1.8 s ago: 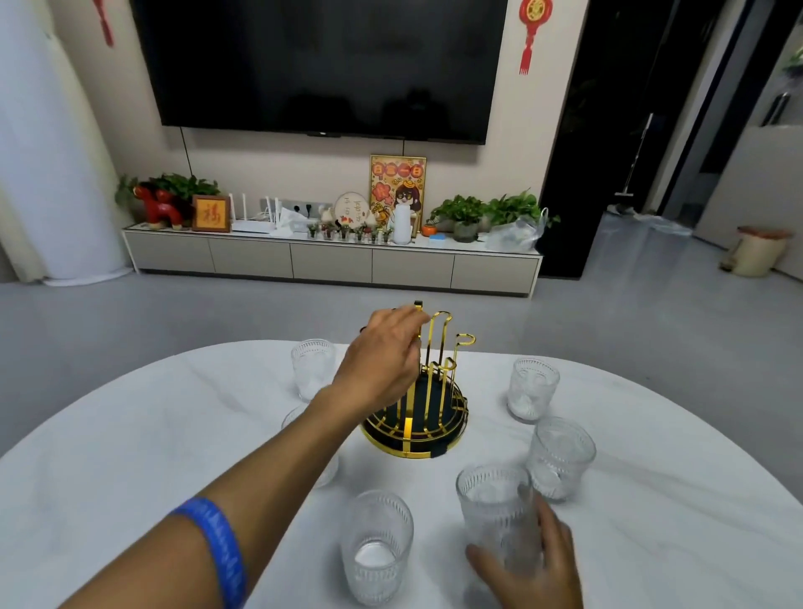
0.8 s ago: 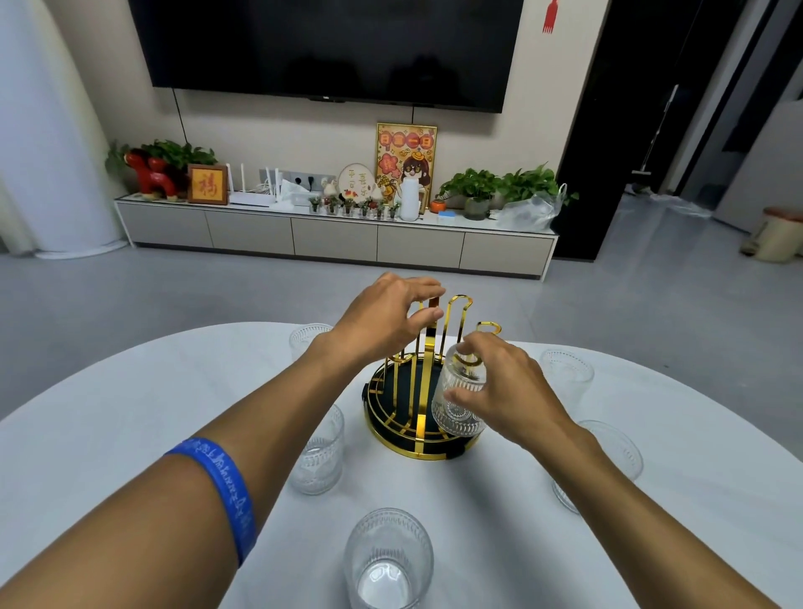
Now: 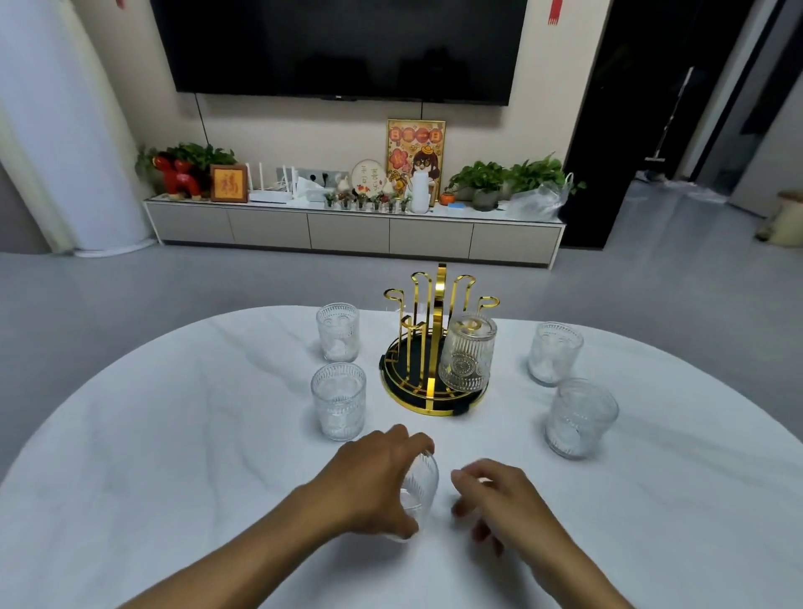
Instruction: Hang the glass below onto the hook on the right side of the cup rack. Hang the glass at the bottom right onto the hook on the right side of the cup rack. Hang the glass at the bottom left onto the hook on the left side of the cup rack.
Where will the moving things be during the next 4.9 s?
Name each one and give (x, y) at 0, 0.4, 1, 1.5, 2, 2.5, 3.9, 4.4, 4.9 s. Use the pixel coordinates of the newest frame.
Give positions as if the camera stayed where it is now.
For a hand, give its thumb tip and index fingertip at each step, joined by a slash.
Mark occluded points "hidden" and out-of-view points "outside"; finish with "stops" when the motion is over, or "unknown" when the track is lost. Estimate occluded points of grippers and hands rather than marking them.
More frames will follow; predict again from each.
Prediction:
ribbed clear glass: (413, 492) (493, 399) (505, 291) (497, 322) stops
ribbed clear glass: (580, 418) (580, 418) (580, 418) (580, 418) (580, 418) (486, 376) (405, 348) stops
ribbed clear glass: (339, 401) (339, 401) (339, 401) (339, 401) (339, 401) (339, 401) (339, 401) (339, 401) (322, 367)
left hand: (424, 526)/(443, 443) (514, 429)/(531, 347) (445, 272)/(445, 257) (445, 270)/(445, 255) (445, 319)/(443, 289) (453, 359)/(451, 364) (422, 353)/(411, 305) (290, 347)/(294, 341) (294, 345)/(311, 358)
right hand: (455, 468)/(456, 482) (508, 351)/(472, 363) (493, 295)/(504, 262) (485, 327)/(484, 297) (547, 397)/(568, 359) (502, 385)/(518, 350) (451, 306)/(433, 268) (316, 406)/(336, 352) (314, 372)/(343, 331)

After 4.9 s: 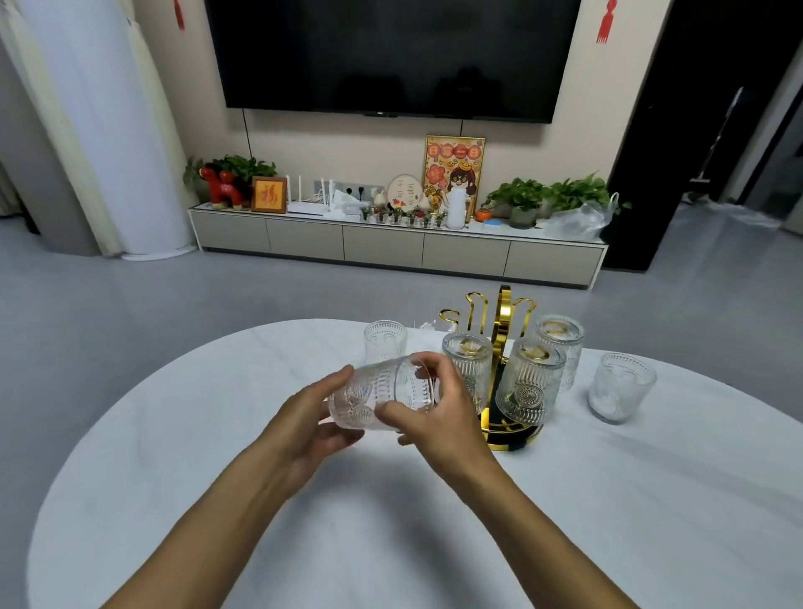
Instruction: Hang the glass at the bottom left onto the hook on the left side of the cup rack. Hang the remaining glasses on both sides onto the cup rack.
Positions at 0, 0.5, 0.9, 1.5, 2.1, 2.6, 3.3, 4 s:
ribbed clear glass: (383, 393) (444, 283) (458, 296) (448, 332) (466, 323) stops
ribbed clear glass: (385, 343) (385, 343) (385, 343) (385, 343) (385, 343) (385, 343) (388, 299) (477, 267)
ribbed clear glass: (620, 387) (620, 387) (620, 387) (620, 387) (620, 387) (620, 387) (628, 317) (542, 274)
left hand: (355, 368)/(369, 381) (456, 268)/(419, 249) (478, 288)/(447, 265) (465, 315)/(441, 290) (479, 341)/(482, 327) (396, 384)/(364, 352) (405, 310)/(367, 293) (494, 275)/(473, 232)
right hand: (381, 401)/(409, 356) (506, 303)/(505, 279) (504, 308)/(503, 290) (500, 311)/(504, 287) (501, 314)/(504, 287) (616, 393)/(659, 373) (615, 328)/(654, 313) (518, 278)/(542, 244)

